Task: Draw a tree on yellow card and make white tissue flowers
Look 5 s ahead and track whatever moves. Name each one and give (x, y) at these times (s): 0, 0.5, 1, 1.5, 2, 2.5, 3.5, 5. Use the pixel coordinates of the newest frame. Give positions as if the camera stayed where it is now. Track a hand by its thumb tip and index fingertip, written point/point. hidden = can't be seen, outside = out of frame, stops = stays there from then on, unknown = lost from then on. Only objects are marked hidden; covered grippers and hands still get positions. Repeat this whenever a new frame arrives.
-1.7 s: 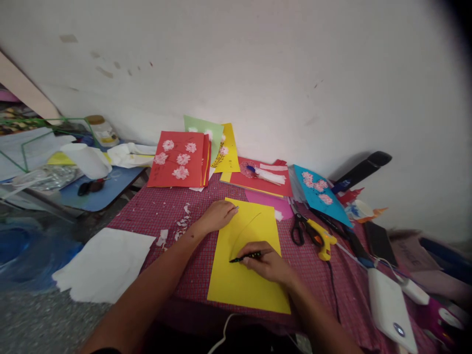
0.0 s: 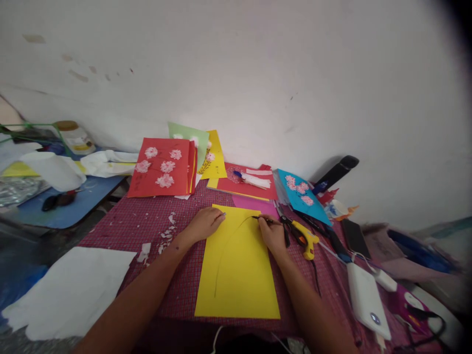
black pen: (265, 220) (264, 218) (253, 225) (245, 228) stops
left hand: (225, 216)/(223, 221) (224, 215)/(223, 221) (224, 214)/(221, 220) (221, 210)/(218, 217) (215, 202)/(214, 211) (213, 201)/(216, 208) (221, 211)/(219, 218) (221, 212)/(218, 219)
right hand: (261, 219)/(258, 218) (260, 219)/(256, 215) (251, 225)/(248, 221) (242, 228)/(238, 223) (245, 228)/(241, 227) (248, 226)/(245, 223) (243, 228)/(241, 226) (247, 231)/(243, 227)

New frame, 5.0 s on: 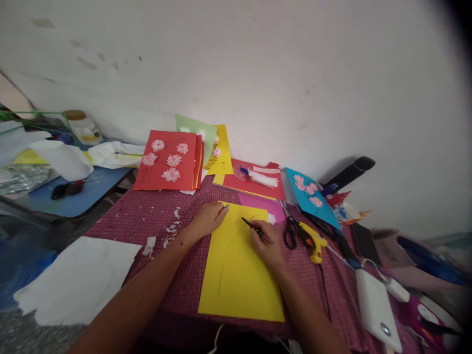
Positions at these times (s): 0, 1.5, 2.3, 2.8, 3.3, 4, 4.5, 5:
black pen: (254, 227) (250, 230) (249, 230) (250, 229) (254, 223) (267, 225) stops
right hand: (254, 231)/(250, 226) (249, 234)/(244, 228) (248, 233)/(243, 227) (249, 233)/(244, 226) (253, 225)/(250, 220) (265, 225)/(262, 223) stops

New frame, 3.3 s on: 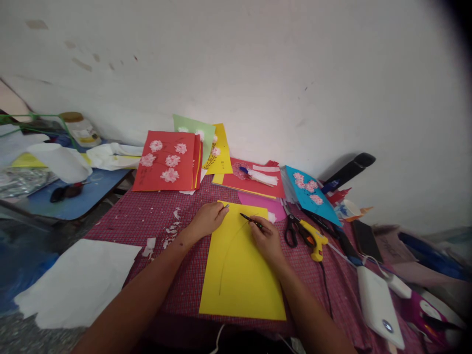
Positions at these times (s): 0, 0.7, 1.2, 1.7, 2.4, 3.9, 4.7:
black pen: (254, 222) (267, 223) (267, 224) (266, 224) (265, 224) (258, 222) (258, 222)
right hand: (253, 224)/(250, 219) (265, 224)/(262, 222) (263, 224)/(261, 221) (263, 224)/(260, 222) (263, 224)/(260, 223) (256, 224)/(253, 220) (256, 224)/(253, 220)

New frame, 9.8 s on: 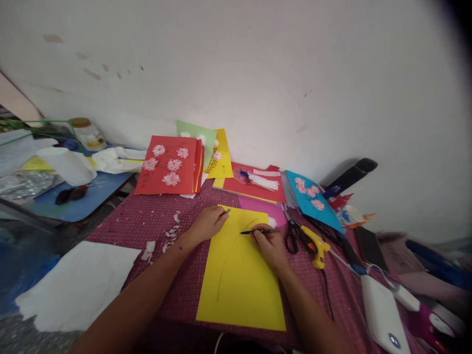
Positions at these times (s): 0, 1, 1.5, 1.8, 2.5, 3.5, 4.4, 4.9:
right hand: (256, 231)/(253, 231) (254, 232)/(249, 225) (258, 236)/(255, 237) (257, 235)/(254, 237) (250, 235)/(245, 230) (255, 233)/(252, 231) (254, 227)/(252, 223) (258, 224)/(255, 221)

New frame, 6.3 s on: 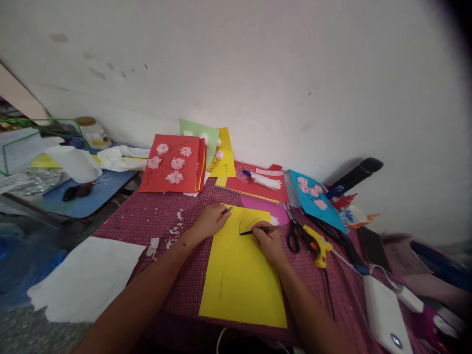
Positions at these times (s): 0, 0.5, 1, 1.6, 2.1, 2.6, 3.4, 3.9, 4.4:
black pen: (255, 231) (255, 220) (249, 221) (257, 221) (249, 239) (242, 253) (241, 251) (243, 245) (241, 242)
right hand: (256, 230)/(253, 232) (253, 221)/(250, 217) (249, 221)/(246, 218) (258, 220)/(254, 217) (249, 239)/(248, 237) (240, 255)/(237, 255) (240, 253)/(235, 250) (242, 246)/(238, 243) (240, 245)/(237, 241)

